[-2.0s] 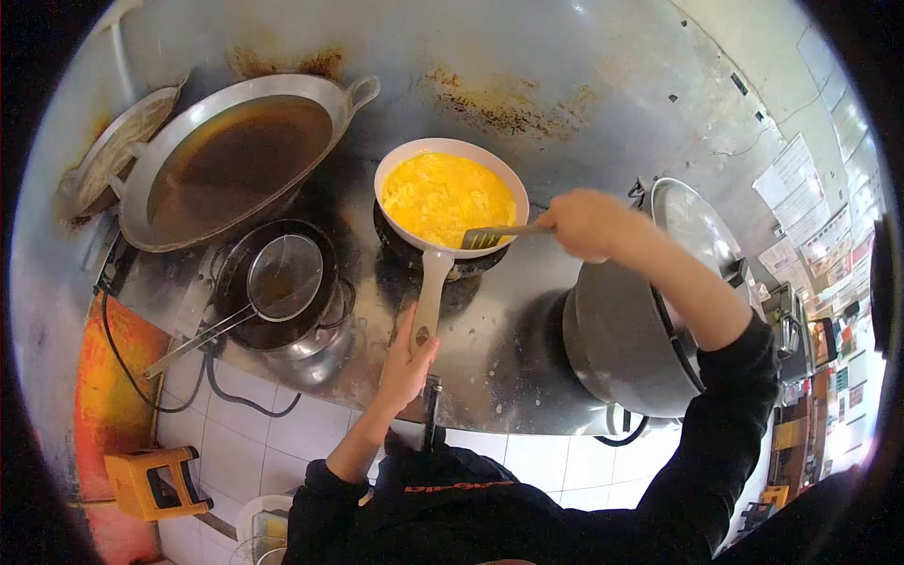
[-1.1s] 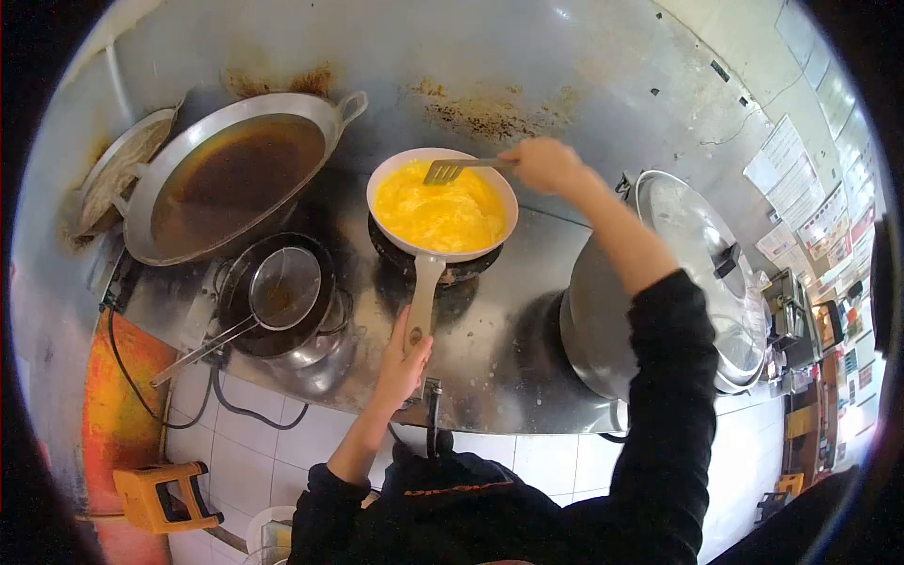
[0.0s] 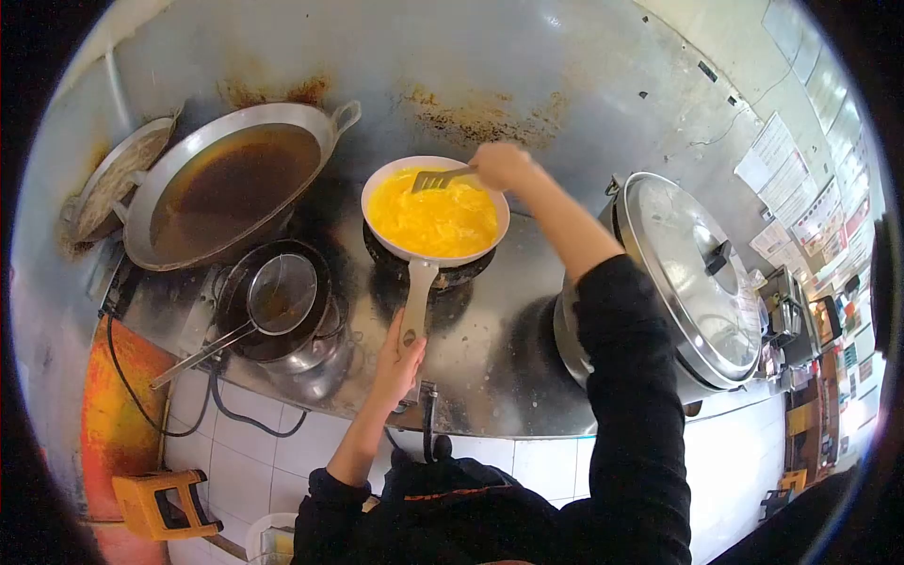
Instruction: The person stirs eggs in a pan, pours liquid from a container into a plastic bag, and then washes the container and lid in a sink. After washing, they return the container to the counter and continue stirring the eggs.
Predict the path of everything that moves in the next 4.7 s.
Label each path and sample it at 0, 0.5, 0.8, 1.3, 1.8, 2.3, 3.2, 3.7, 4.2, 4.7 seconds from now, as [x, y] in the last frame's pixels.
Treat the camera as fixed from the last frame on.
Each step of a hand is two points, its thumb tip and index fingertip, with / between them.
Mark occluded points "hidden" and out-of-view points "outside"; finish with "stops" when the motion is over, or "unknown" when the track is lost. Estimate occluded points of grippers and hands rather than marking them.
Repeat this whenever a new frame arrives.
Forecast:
grey slotted spatula: [455, 174] [452, 236] [423, 213] [445, 171] [399, 226] [432, 187] [432, 198] [454, 206] [488, 212] [457, 182]
right hand: [485, 171]/[484, 170] [489, 245]/[482, 240] [443, 233]/[445, 235] [482, 168]/[476, 166] [422, 242]/[424, 237] [450, 200]/[454, 205] [488, 210]/[476, 196] [507, 173]/[492, 168] [516, 237]/[511, 229] [500, 200]/[484, 188]

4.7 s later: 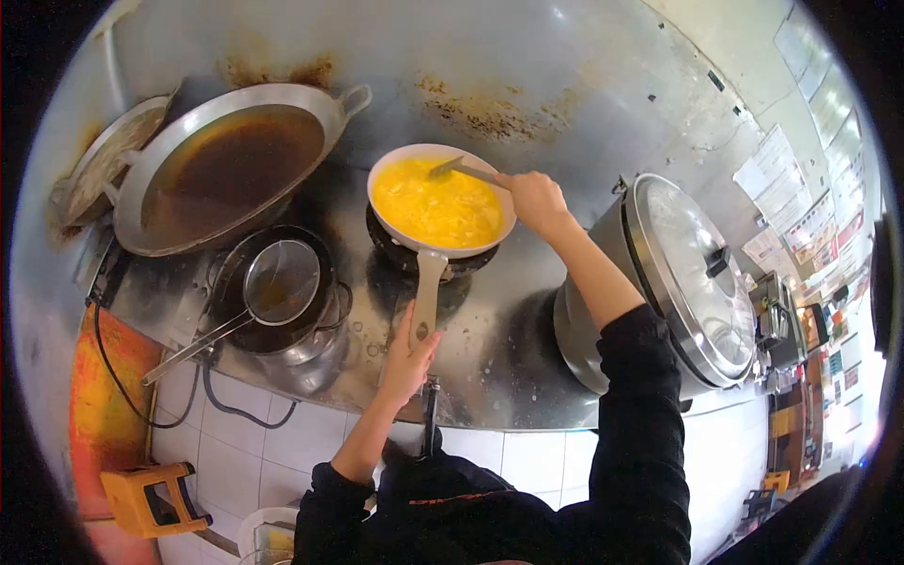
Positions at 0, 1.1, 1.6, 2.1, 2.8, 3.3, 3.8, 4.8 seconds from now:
small clear zip bag: hidden hidden hidden hidden [765, 374] [776, 378] [773, 379] [783, 384]
left hand: [438, 338]/[418, 307] [579, 504]/[568, 487] [683, 454]/[680, 450] [763, 405]/[762, 404] [765, 381]/[766, 379] [779, 375]/[778, 375] [776, 374]/[774, 374] [784, 384]/[784, 379]
right hand: [517, 193]/[500, 180] [611, 532]/[605, 527] [689, 502]/[683, 505] [709, 493]/[706, 496] [773, 397]/[772, 397] [781, 381]/[778, 379] [780, 375]/[780, 375] [786, 384]/[786, 384]

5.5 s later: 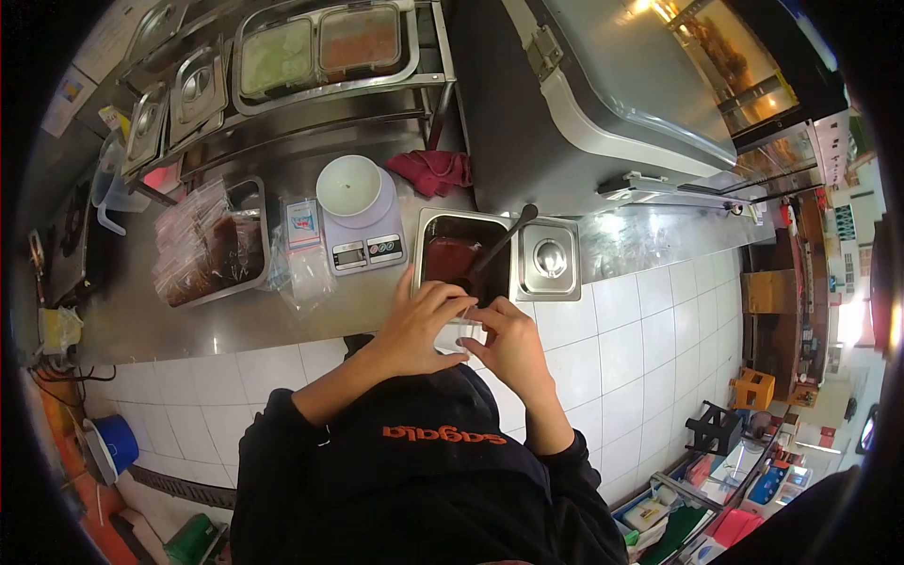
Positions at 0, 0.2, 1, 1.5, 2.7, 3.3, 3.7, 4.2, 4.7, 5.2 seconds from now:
black ladle: [493, 251] [493, 251] [499, 296] [490, 329] [479, 320] [553, 289] [593, 291] [635, 321] [568, 398] [550, 378]
small clear zip bag: [458, 336] [399, 324] [410, 358] [417, 355] [412, 357] [415, 282] [478, 272] [501, 280] [510, 281] [513, 277]
left hand: [462, 353]/[471, 304] [414, 342]/[406, 300] [412, 376]/[423, 342] [424, 367]/[432, 334] [420, 369]/[430, 340] [422, 300]/[421, 247] [502, 304]/[499, 238] [521, 302]/[517, 234] [525, 307]/[518, 236] [527, 297]/[518, 226]
right hand: [469, 338]/[473, 317] [513, 247]/[535, 254] [514, 289]/[521, 286] [492, 346]/[503, 346] [514, 357]/[500, 346] [619, 323]/[599, 315] [693, 331]/[668, 318] [742, 395]/[721, 369] [585, 516]/[611, 494] [587, 487]/[610, 465]

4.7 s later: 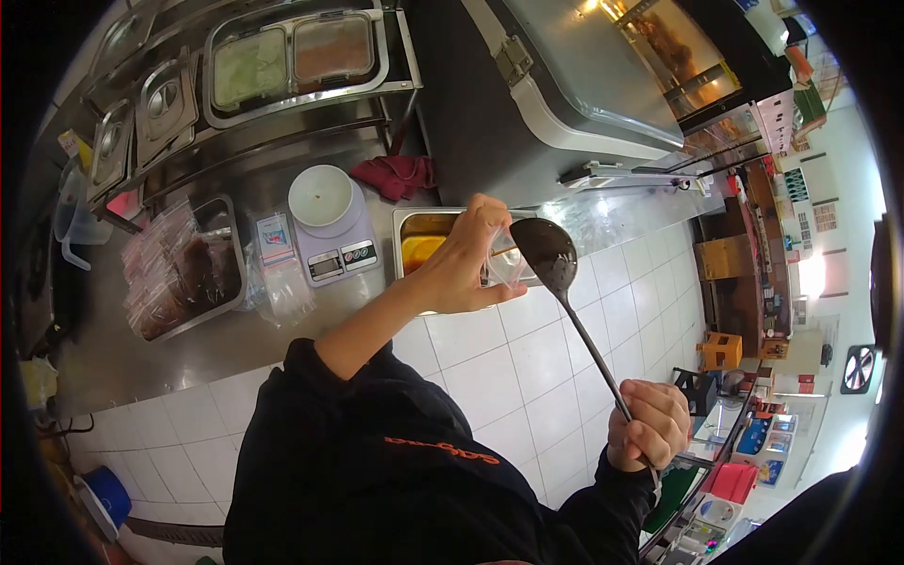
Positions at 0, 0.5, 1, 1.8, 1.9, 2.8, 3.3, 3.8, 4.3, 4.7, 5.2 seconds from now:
black ladle: [589, 345] [575, 331] [604, 262] [473, 294] [467, 291] [455, 244] stops
small clear zip bag: [504, 266] [507, 261] [476, 227] [323, 190] [324, 190] [298, 250] [235, 300] [224, 305] [195, 273] stops
small clear zip bag: hidden hidden hidden hidden hidden hidden hidden hidden [270, 288] [309, 323] [384, 327]
left hand: [518, 287]/[509, 225] [519, 278]/[509, 216] [492, 249]/[475, 199] [315, 181]/[305, 165] [327, 195]/[322, 162] [271, 235]/[278, 231] [210, 297]/[209, 292] [194, 294]/[198, 295] [270, 303]/[255, 291] [302, 320]/[294, 316] [378, 324]/[372, 324]
right hand: [617, 449]/[633, 426] [612, 424]/[625, 403] [679, 344]/[664, 317] [495, 292]/[492, 292] [486, 290]/[483, 290] [314, 229]/[317, 228] [230, 293]/[231, 288] [213, 289]/[224, 290] [291, 296]/[299, 295] [320, 315]/[323, 307] [385, 324]/[385, 335]

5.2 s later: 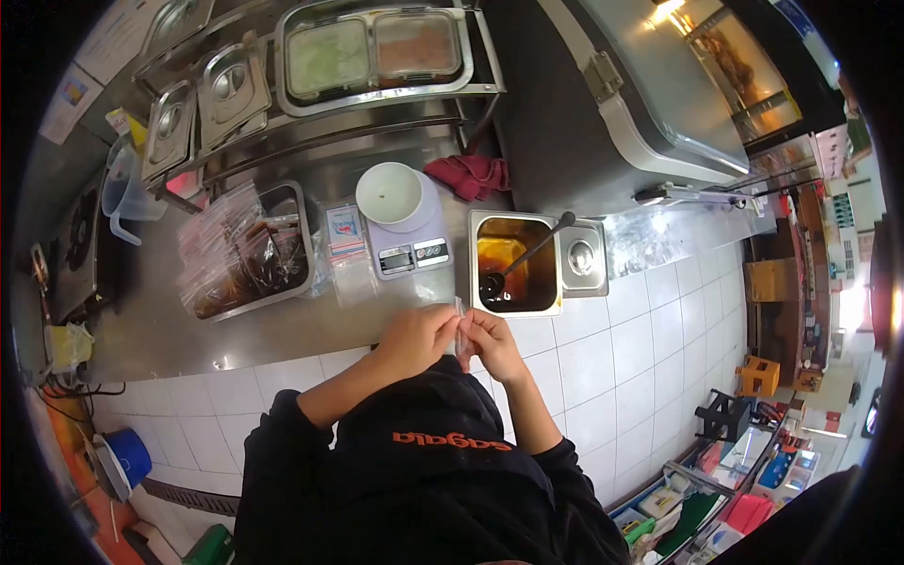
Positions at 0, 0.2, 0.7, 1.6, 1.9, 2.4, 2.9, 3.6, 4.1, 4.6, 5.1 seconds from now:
black ladle: [527, 254] [527, 254] [527, 254] [555, 278] [539, 295] [500, 316] [535, 326] [506, 317] [557, 299] [622, 281] [626, 313]
steel sauce container: [516, 264] [516, 264] [516, 264] [506, 265] [503, 273] [500, 272] [501, 284] [513, 282] [509, 260] stops
small clear zip bag: [460, 329] [480, 316] [511, 321] [465, 334] [458, 334] [454, 329] [454, 342] [470, 350] [456, 298] [525, 256] [535, 254]
left hand: [456, 325]/[448, 325] [475, 326]/[463, 314] [515, 338]/[526, 292] [470, 349]/[474, 324] [455, 348]/[463, 327] [453, 347]/[462, 326] [448, 353]/[458, 330] [468, 366]/[476, 341] [449, 324]/[464, 294] [527, 285]/[534, 228] [541, 281]/[546, 222]
right hand: [463, 326]/[460, 336] [500, 316]/[507, 324] [519, 325]/[522, 307] [557, 280]/[561, 269] [539, 328]/[545, 319] [507, 350]/[513, 338] [540, 352]/[544, 346] [536, 353]/[523, 340] [599, 333]/[584, 323] [688, 327]/[670, 310] [667, 411]/[666, 377]

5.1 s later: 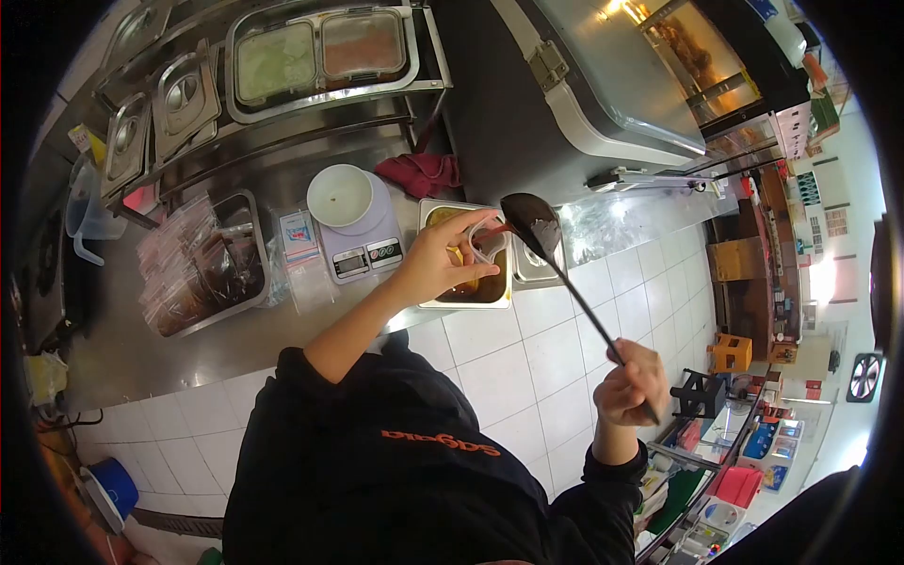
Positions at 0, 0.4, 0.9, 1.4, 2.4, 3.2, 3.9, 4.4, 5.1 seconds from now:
black ladle: [578, 298] [546, 303] [489, 289] [531, 263] [543, 225] [467, 253] [467, 253] [467, 253] hidden
small clear zip bag: [484, 246] [482, 246] [390, 234] [410, 244] [381, 193] [349, 204] [177, 436] [163, 363] hidden
left hand: [492, 273]/[493, 213] [490, 273]/[492, 217] [400, 258]/[391, 205] [418, 268]/[415, 211] [392, 216]/[386, 167] [340, 203]/[333, 202] [164, 432]/[164, 429] [118, 424]/[129, 416] [185, 528]/[192, 531]
right hand: [631, 394]/[627, 361] [593, 390]/[593, 360] [516, 291]/[509, 289] [602, 274]/[581, 272] [616, 274]/[598, 255] [450, 212]/[455, 187] [174, 425]/[174, 422] [165, 355]/[175, 364] unknown

